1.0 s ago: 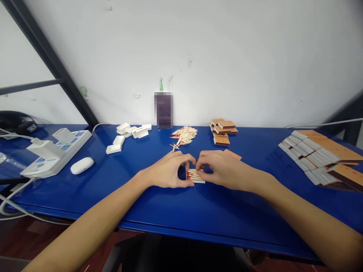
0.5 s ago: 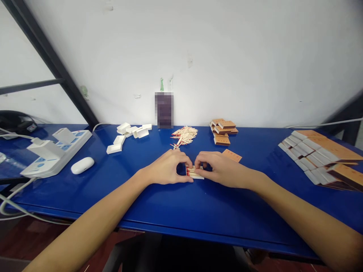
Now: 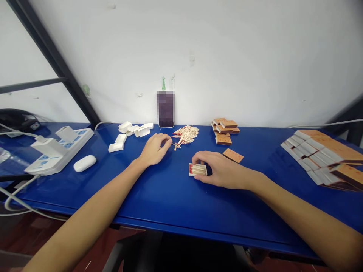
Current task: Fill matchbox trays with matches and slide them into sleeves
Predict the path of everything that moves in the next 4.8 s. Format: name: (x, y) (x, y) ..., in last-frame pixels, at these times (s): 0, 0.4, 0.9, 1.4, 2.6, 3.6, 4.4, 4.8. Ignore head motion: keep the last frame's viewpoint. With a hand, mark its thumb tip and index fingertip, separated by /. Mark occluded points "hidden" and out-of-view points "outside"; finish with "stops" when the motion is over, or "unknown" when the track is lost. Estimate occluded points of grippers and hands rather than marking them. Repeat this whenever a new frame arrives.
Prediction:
white matchbox tray: (197, 170) (195, 180) stops
small bunch of red-tipped matches: hidden hidden hidden (186, 156) (187, 156) (193, 157) (192, 158) (194, 162)
left hand: (172, 140)/(172, 145) (172, 148)/(177, 144) (175, 150)/(178, 149) (177, 152)/(180, 147) (178, 152)/(180, 149) (179, 154)/(176, 155) (185, 154)/(184, 154) (184, 157)/(193, 152)
right hand: (197, 178)/(195, 171) (193, 187)/(188, 173) (186, 150)/(180, 147) (193, 157)/(193, 160) (187, 153)/(187, 156) (200, 158)/(203, 162) (196, 157)/(199, 160) (200, 162)/(199, 165)

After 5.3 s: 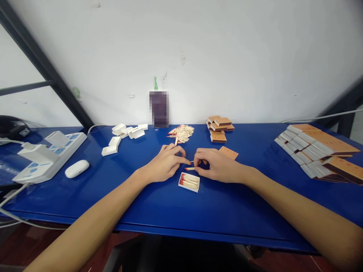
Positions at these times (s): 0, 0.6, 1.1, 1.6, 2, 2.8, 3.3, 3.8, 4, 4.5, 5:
small bunch of red-tipped matches: (191, 168) (191, 169) (190, 165) (188, 164) (200, 168) (188, 176) hidden hidden hidden hidden hidden
left hand: (179, 161)/(192, 166) (181, 159)/(194, 160) (189, 160)/(188, 161) (175, 155)/(173, 155) (184, 165)/(184, 168) (180, 151)/(180, 158) (182, 165)/(181, 171) (185, 172)/(185, 171) (183, 168)/(182, 170) (179, 159)/(179, 162) (173, 153)/(177, 145)
right hand: (197, 167)/(198, 170) (197, 169)/(198, 171) (193, 166)/(196, 169) (191, 162)/(191, 166) (205, 171)/(207, 171) (195, 181)/(195, 185) (192, 182)/(193, 186) (195, 188)/(198, 187) (194, 186)/(197, 186) (197, 186)/(199, 184) (196, 193)/(197, 187)

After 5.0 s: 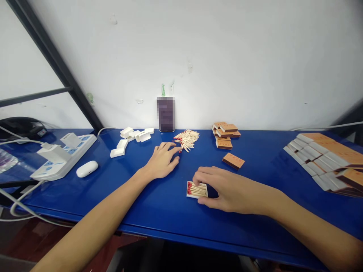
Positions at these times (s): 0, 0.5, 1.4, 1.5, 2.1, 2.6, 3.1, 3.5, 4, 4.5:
small bunch of red-tipped matches: hidden hidden (198, 164) (198, 162) (193, 170) (203, 172) (196, 187) hidden hidden hidden
left hand: (178, 157)/(182, 149) (182, 158)/(185, 153) (182, 167)/(185, 166) (185, 172)/(188, 171) (181, 157)/(184, 155) (189, 173)/(189, 176) (192, 200)/(190, 184) (195, 197)/(190, 182) (201, 177)/(195, 179) (202, 193)/(208, 190)
right hand: (201, 199)/(202, 193) (187, 154)/(188, 154) (203, 167)/(205, 170) (202, 165)/(204, 168) (196, 169)/(197, 168) (209, 173)/(213, 177) (202, 193)/(204, 195) (203, 186)/(206, 191) (223, 169)/(224, 156) (227, 163)/(223, 155)

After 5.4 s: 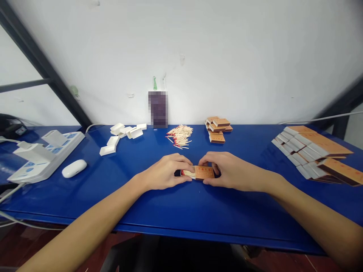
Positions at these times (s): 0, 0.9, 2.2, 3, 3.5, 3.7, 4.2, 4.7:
orange matchbox sleeve: (204, 173) (205, 172) (357, 165) (351, 164) stops
white matchbox tray: (107, 150) (107, 150) (107, 150) (107, 150) (107, 150) (118, 156) (148, 170) (180, 172)
orange matchbox sleeve: (217, 138) (217, 138) (217, 138) (217, 138) (217, 138) (217, 138) (211, 143) (208, 144)
left hand: (192, 180)/(196, 175) (187, 165)/(192, 159) (187, 165)/(188, 169) (188, 166)/(188, 169) (164, 148)/(163, 144) (129, 142)/(122, 133) (151, 176)/(155, 163) (145, 133)/(140, 140)
right hand: (204, 181)/(201, 170) (203, 177)/(194, 171) (349, 174)/(350, 158) (330, 168)/(350, 160) (340, 163)/outside (263, 165)/(259, 153) (209, 149)/(206, 144) (183, 149)/(181, 149)

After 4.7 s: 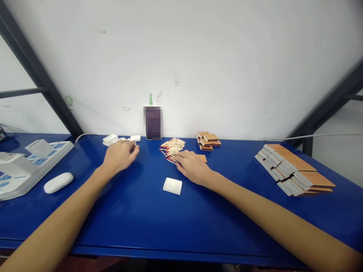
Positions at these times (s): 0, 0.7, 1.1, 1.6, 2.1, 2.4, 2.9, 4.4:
white matchbox tray: (172, 186) (172, 186) (173, 185) (182, 190) (183, 190) (184, 194) stops
small bunch of red-tipped matches: (172, 159) (186, 173) (187, 174) (183, 183) (184, 185) (185, 184) (183, 185) (184, 196)
left hand: (139, 145)/(134, 152) (165, 168)/(155, 178) (170, 192)/(173, 180) (177, 187)/(179, 167) (180, 192)/(183, 180) (179, 182)/(178, 186) (177, 181)/(179, 185) (169, 175)/(172, 169)
right hand: (176, 162)/(174, 162) (189, 174)/(182, 173) (190, 174)/(185, 175) (188, 184)/(182, 184) (187, 185)/(183, 186) (187, 185)/(184, 186) (188, 186)/(185, 187) (195, 175)/(193, 177)

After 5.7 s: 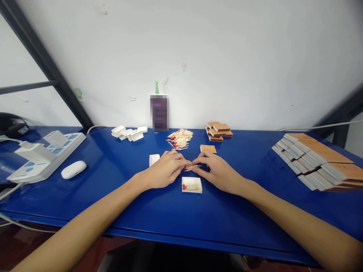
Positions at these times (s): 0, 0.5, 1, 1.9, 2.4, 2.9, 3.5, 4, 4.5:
small bunch of red-tipped matches: (193, 167) (201, 174) (203, 171) (191, 185) (193, 185) hidden hidden hidden hidden
small bunch of red-tipped matches: hidden hidden hidden (182, 158) (183, 159) (183, 159) (181, 158) (181, 160) (188, 163)
left hand: (183, 166)/(195, 168) (180, 166)/(183, 166) (171, 148)/(171, 151) (172, 159)/(172, 161) (173, 159)/(174, 162) (174, 159)/(173, 161) (168, 149)/(173, 150) (171, 156)/(178, 151) (176, 165)/(185, 162)
right hand: (193, 168)/(191, 167) (204, 174)/(209, 177) (211, 174)/(213, 176) (194, 180)/(196, 183) (207, 184)/(209, 183) (199, 182)/(203, 185) (189, 158)/(186, 161) (182, 160)/(182, 161) (191, 163)/(188, 159)

